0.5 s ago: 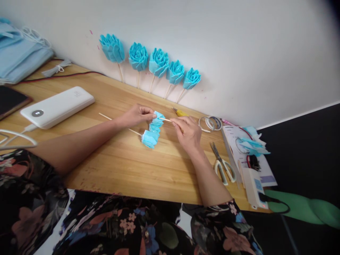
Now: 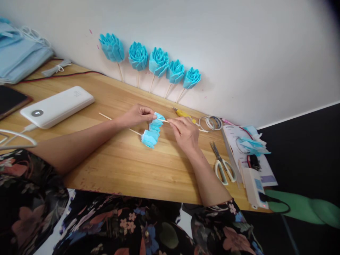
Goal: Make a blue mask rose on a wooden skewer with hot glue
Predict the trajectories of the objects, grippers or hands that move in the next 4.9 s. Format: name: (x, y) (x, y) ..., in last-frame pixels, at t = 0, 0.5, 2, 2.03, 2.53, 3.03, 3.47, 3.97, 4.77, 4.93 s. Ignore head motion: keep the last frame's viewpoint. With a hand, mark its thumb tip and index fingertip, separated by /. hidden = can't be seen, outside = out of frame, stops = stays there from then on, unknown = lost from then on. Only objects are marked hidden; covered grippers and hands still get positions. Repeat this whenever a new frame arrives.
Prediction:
bare wooden stick: (181, 125) (181, 127) (176, 124) (176, 125) (173, 128) (174, 124) (173, 124) (174, 126) (189, 119) (201, 124)
right hand: (171, 123)/(166, 121) (170, 123)/(165, 121) (169, 121)/(166, 119) (168, 121)/(166, 118) (166, 121)/(163, 120) (166, 115)/(166, 116) (166, 116)/(165, 117) (166, 116)/(166, 117) (176, 109)/(177, 104) (188, 114)/(187, 114)

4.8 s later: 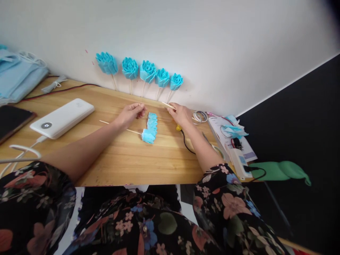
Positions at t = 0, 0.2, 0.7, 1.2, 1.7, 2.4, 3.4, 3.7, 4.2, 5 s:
bare wooden stick: (179, 113) (189, 117) (201, 128) (216, 143) (216, 143) (219, 145) (227, 150) stops
left hand: (147, 104)/(144, 111) (146, 107)/(144, 108) (143, 110)/(142, 108) (152, 114)/(149, 104) (150, 112)/(149, 105) (147, 108)/(146, 108) (141, 113)/(142, 114) (142, 113)/(144, 113) (146, 111)/(146, 111) (145, 109)/(144, 115)
right hand: (167, 108)/(168, 105) (178, 111)/(178, 111) (223, 133)/(221, 133) (166, 116)/(162, 116) (159, 104)/(161, 111) (217, 144)/(217, 144) (170, 115)/(168, 120) (160, 112)/(157, 114) (157, 110)/(156, 116) (158, 115)/(155, 115)

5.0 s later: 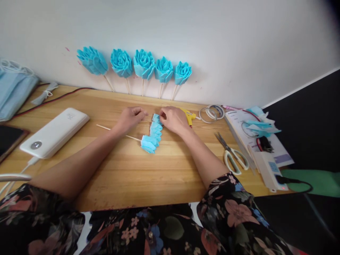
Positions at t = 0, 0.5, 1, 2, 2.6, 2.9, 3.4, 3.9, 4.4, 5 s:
right hand: (162, 116)/(159, 117) (157, 114)/(155, 113) (160, 105)/(156, 99) (154, 114)/(150, 100) (161, 109)/(153, 101) (162, 110)/(153, 104) (159, 111)/(155, 97) (160, 112)/(152, 106) (153, 119)/(149, 116) (159, 109)/(157, 100)

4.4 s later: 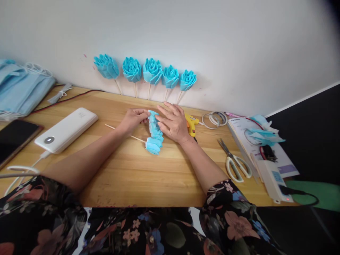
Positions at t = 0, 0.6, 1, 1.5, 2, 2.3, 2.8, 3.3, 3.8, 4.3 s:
blue mask petal strip rolled on a wooden skewer: (154, 144) (154, 143) (154, 143) (151, 141) (150, 141) (148, 145) (140, 153) (141, 148) stops
left hand: (153, 113)/(148, 119) (153, 114)/(149, 121) (154, 113)/(150, 120) (147, 115)/(141, 123) (138, 142)/(139, 139) (142, 139)/(139, 142) (130, 145)/(129, 148) (129, 144)/(129, 146) (128, 144)/(129, 146) (130, 143)/(131, 144)
right hand: (157, 122)/(154, 119) (164, 113)/(162, 104) (163, 113)/(163, 103) (161, 116)/(159, 107) (159, 114)/(156, 108) (161, 113)/(158, 105) (153, 121)/(149, 112) (154, 121)/(149, 113) (155, 125)/(148, 115) (155, 121)/(148, 116)

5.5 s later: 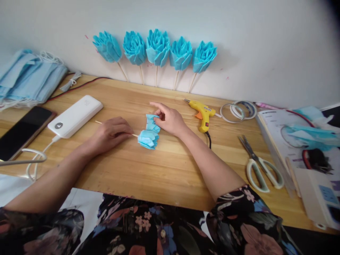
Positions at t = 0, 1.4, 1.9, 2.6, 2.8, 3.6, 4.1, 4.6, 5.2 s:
right hand: (156, 119)/(148, 105) (159, 105)/(154, 97) (158, 103)/(153, 99) (161, 108)/(159, 118) (163, 118)/(162, 127) (161, 119)/(162, 113) (156, 128)/(157, 114) (155, 132)/(155, 113) (154, 136)/(151, 116)

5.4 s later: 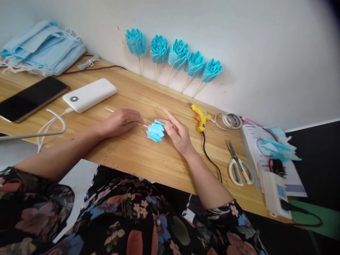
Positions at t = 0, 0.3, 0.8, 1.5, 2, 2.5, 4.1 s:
blue mask petal strip rolled on a wooden skewer: (156, 131) (156, 132) (156, 132) (156, 134) (155, 135) (155, 136) (163, 131)
left hand: (143, 123)/(143, 126) (143, 124)/(143, 127) (144, 124)/(143, 127) (143, 126)/(144, 129) (143, 126)/(143, 129) (145, 126)/(148, 125) (151, 118)/(152, 120)
right hand: (163, 125)/(161, 109) (166, 123)/(162, 108) (166, 123)/(166, 106) (165, 123)/(164, 111) (165, 125)/(162, 108) (164, 126)/(160, 110) (179, 116)/(175, 102)

